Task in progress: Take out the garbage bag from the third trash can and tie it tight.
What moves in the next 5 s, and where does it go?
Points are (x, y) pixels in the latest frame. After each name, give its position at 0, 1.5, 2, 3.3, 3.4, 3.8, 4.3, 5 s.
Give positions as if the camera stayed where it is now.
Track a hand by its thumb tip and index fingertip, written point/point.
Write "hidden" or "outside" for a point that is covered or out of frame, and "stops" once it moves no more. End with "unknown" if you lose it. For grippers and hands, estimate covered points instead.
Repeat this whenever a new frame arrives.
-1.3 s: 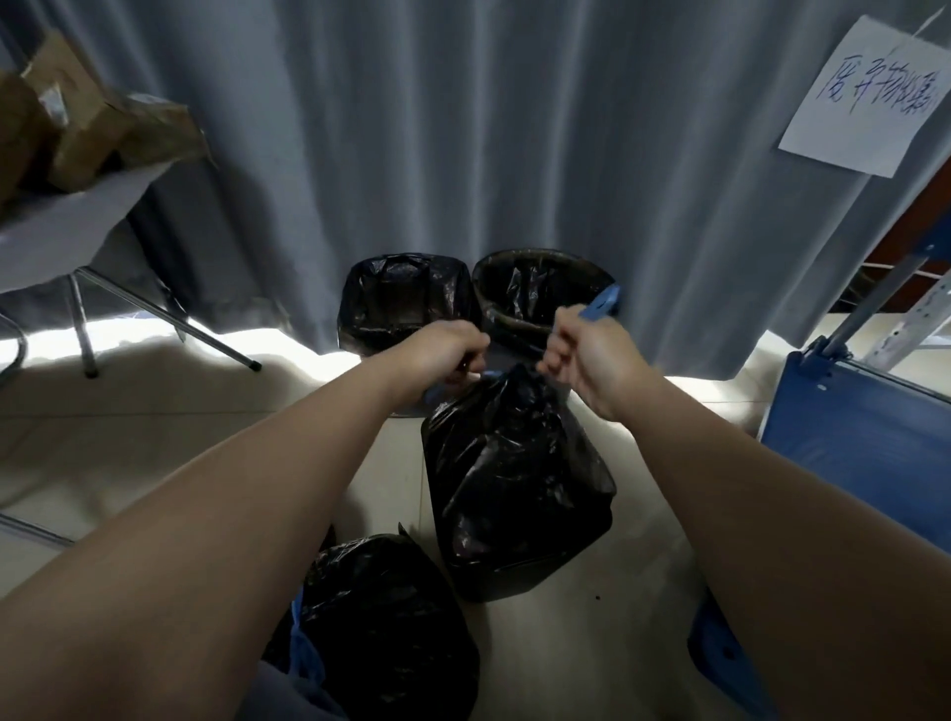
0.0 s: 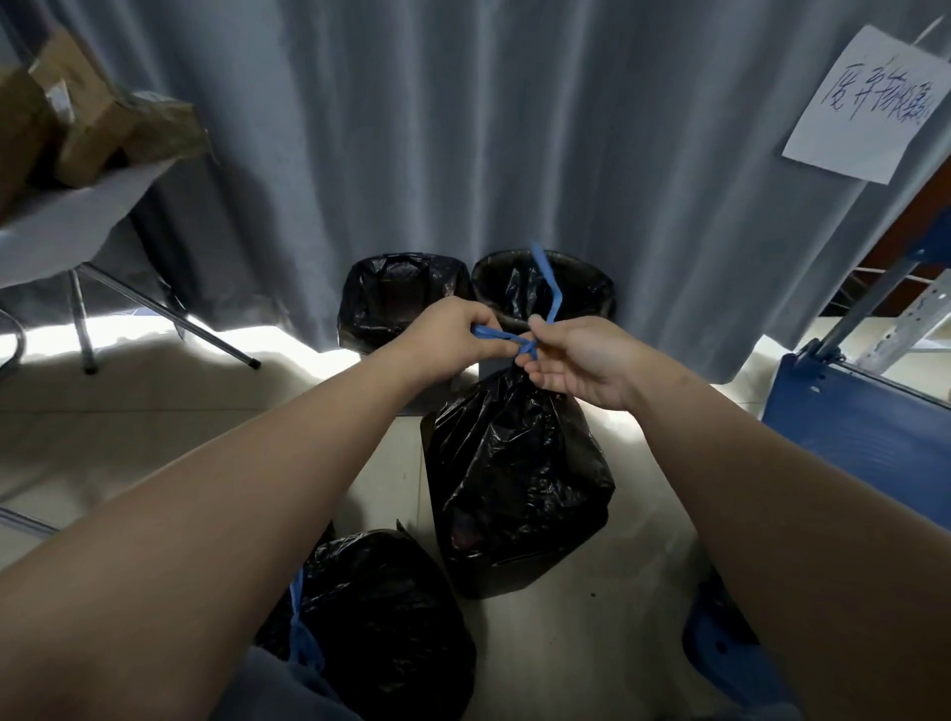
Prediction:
left hand: (520, 348)/(499, 349) (518, 331)/(512, 336) (478, 373)/(476, 373) (502, 412)/(488, 401) (500, 413)/(485, 404) (518, 380)/(542, 365) (477, 368)/(468, 362) (512, 335)/(502, 348)
right hand: (526, 322)/(513, 344) (517, 335)/(526, 336) (564, 351)/(573, 373) (545, 324)/(540, 338) (538, 321)/(537, 339) (521, 331)/(507, 351) (514, 356)/(501, 345) (499, 350)/(504, 375)

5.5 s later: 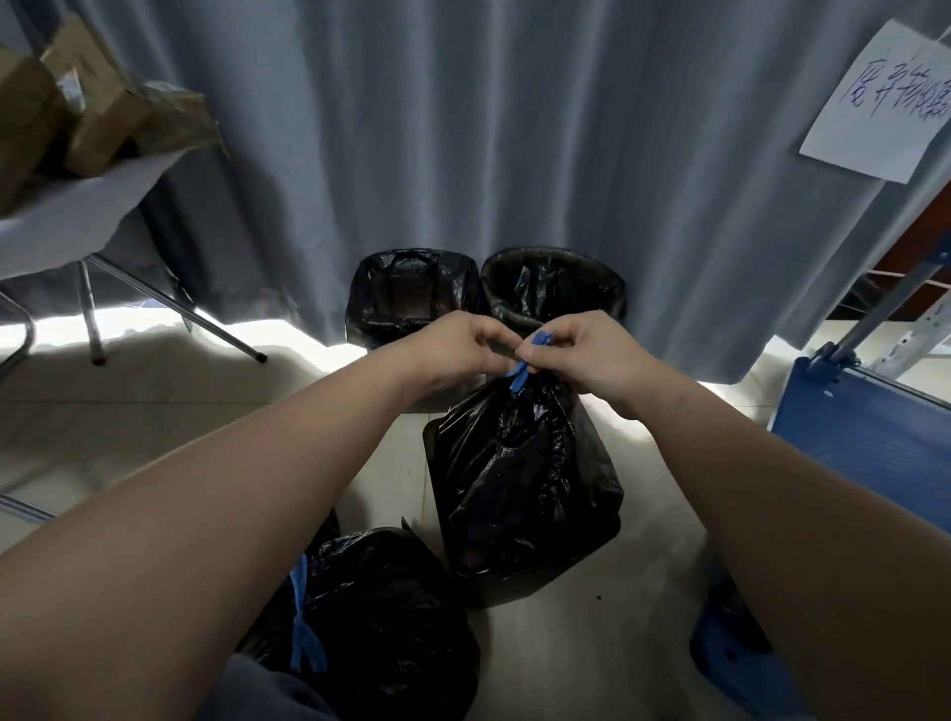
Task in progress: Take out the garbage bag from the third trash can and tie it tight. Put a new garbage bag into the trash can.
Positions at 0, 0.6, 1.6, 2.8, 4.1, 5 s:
filled black garbage bag with blue drawstring: (519, 470) (519, 477) (514, 479) (519, 483) (237, 339) (248, 403)
left hand: (516, 364)/(530, 349) (523, 368)/(527, 370) (491, 363)/(493, 351) (514, 404)/(540, 383) (229, 218)/(224, 212) (342, 391)/(334, 360)
right hand: (520, 351)/(521, 360) (524, 371)/(525, 367) (560, 364)/(564, 371) (539, 484)/(582, 406) (290, 279)/(315, 219) (371, 390)/(372, 363)

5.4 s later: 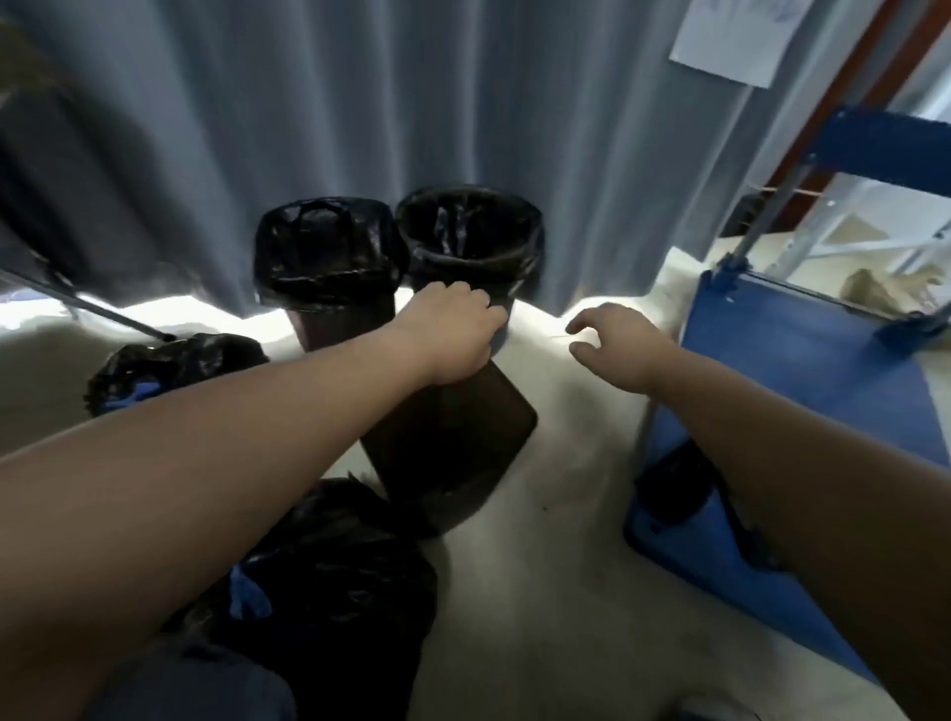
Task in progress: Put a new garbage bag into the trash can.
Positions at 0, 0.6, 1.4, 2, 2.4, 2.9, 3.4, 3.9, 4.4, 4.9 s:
new empty black garbage bag: (698, 488) (780, 468) (593, 244) (411, 251) (427, 244) (443, 242) (428, 289) (438, 313) (447, 317) (453, 317)
left hand: (492, 334)/(493, 312) (697, 530)/(680, 460) (554, 202)/(564, 198) (439, 250)/(421, 240) (450, 250)/(413, 228) (426, 220)/(417, 236) (407, 207)/(410, 222) (466, 266)/(434, 253) (403, 241)/(399, 242) (402, 219)/(392, 199)
right hand: (572, 344)/(568, 328) (731, 527)/(767, 488) (578, 286)/(585, 287) (413, 210)/(417, 213) (450, 242)/(432, 239) (478, 234)/(475, 233) (474, 256)/(454, 193) (463, 278)/(481, 281) (462, 339)/(461, 264) (483, 278)/(478, 292)

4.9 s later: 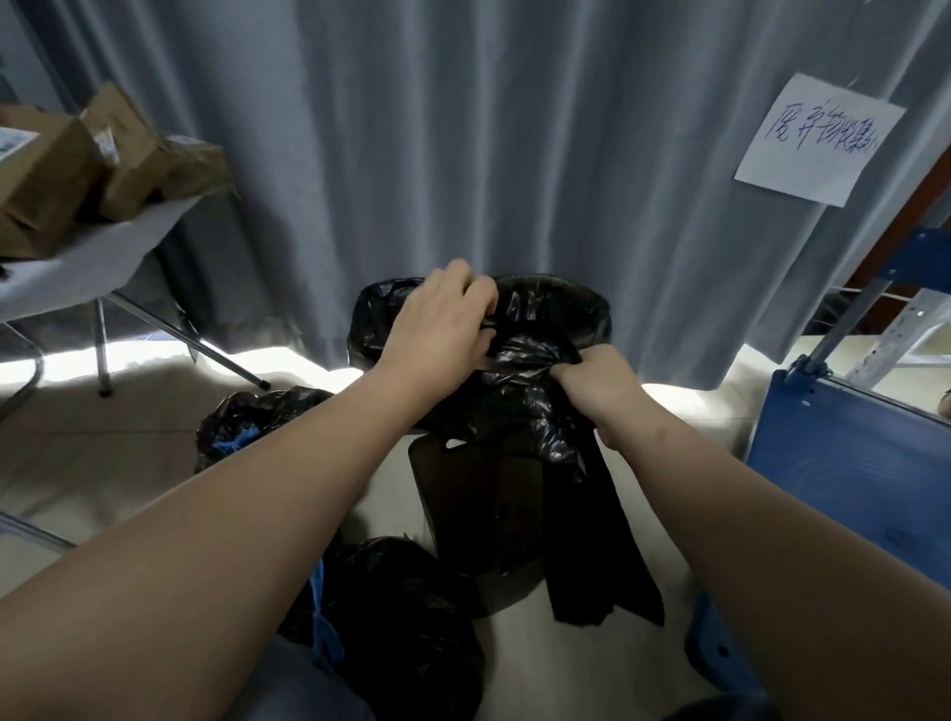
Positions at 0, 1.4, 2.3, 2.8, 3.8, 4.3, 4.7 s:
new empty black garbage bag: (535, 409) (478, 419) (512, 419) (521, 442) (567, 372) (580, 349) (549, 383)
left hand: (495, 318)/(488, 301) (413, 334)/(405, 293) (462, 301)/(475, 295) (391, 311)/(397, 337) (370, 302)/(391, 302) (514, 225)/(507, 216) (601, 288)/(560, 284)
right hand: (557, 369)/(551, 382) (633, 322)/(614, 335) (563, 329)/(567, 308) (601, 372)/(599, 377) (699, 350)/(699, 358) (664, 256)/(647, 270) (559, 246)/(591, 259)

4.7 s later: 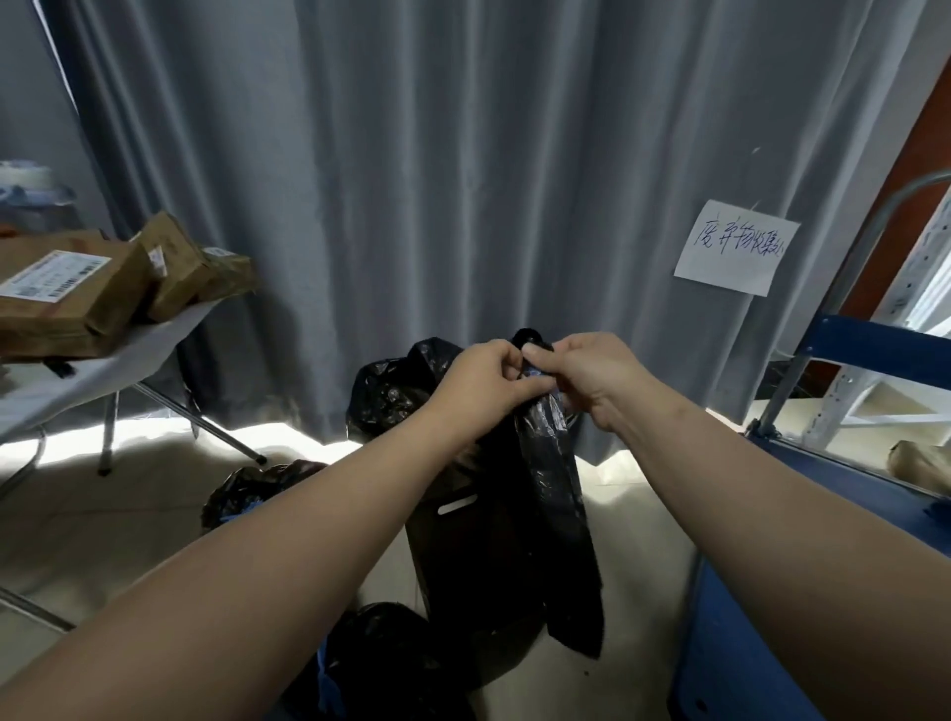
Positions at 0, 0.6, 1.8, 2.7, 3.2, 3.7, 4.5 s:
new empty black garbage bag: (520, 453) (494, 266) (503, 445) (540, 448) (477, 504) (471, 543) (456, 524)
left hand: (555, 381)/(526, 377) (386, 297)/(395, 288) (522, 315)/(510, 317) (525, 389)/(552, 358) (503, 346)/(508, 362) (486, 446)/(496, 447) (442, 486)/(446, 481)
right hand: (524, 349)/(547, 360) (623, 340)/(591, 314) (526, 354)/(517, 333) (505, 317)/(509, 324) (441, 469)/(453, 390) (478, 509)/(480, 498) (465, 590)/(460, 558)

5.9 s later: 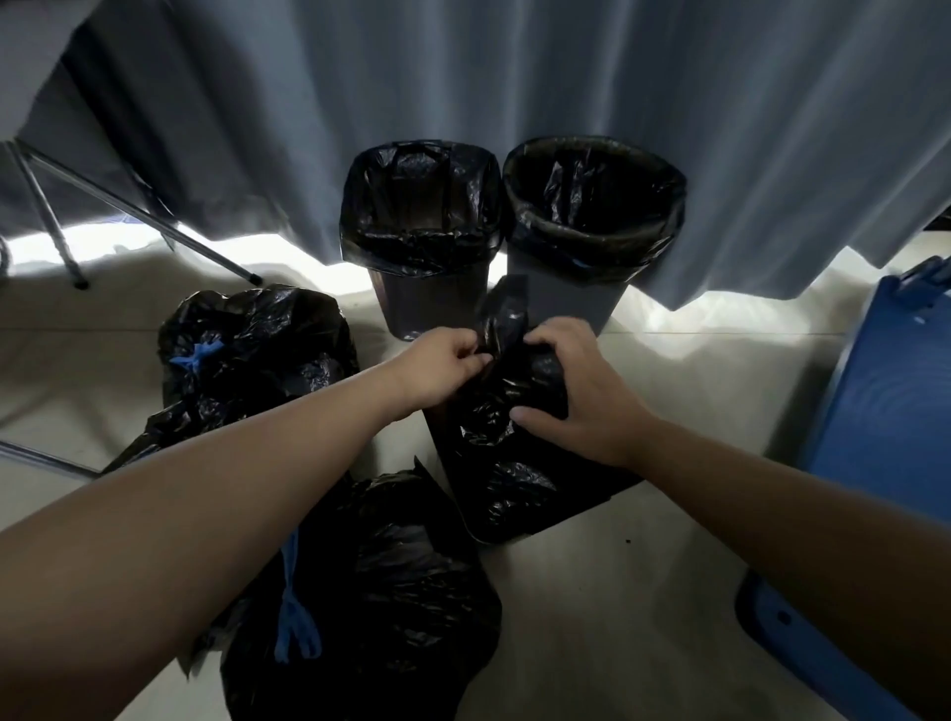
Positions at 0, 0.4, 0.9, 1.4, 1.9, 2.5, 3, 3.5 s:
new empty black garbage bag: (505, 416) (495, 395) (527, 395) (508, 422) (518, 404) (525, 412) (524, 392) (538, 407)
dark rectangular trash can with handle slot: (528, 468) (528, 468) (528, 468) (528, 468) (528, 468) (541, 455) (520, 447) (533, 464)
left hand: (489, 358)/(473, 375) (455, 298)/(469, 296) (476, 277)/(463, 265) (442, 393)/(466, 399) (387, 374)/(447, 370) (382, 398)/(395, 387) (503, 481)/(511, 389) (496, 485)/(519, 450)
right hand: (512, 411)/(519, 342) (495, 377)/(506, 340) (591, 302)/(577, 292) (531, 422)/(495, 394) (570, 331)/(561, 322) (588, 352)/(608, 354) (603, 413)/(604, 418) (643, 463)/(633, 449)

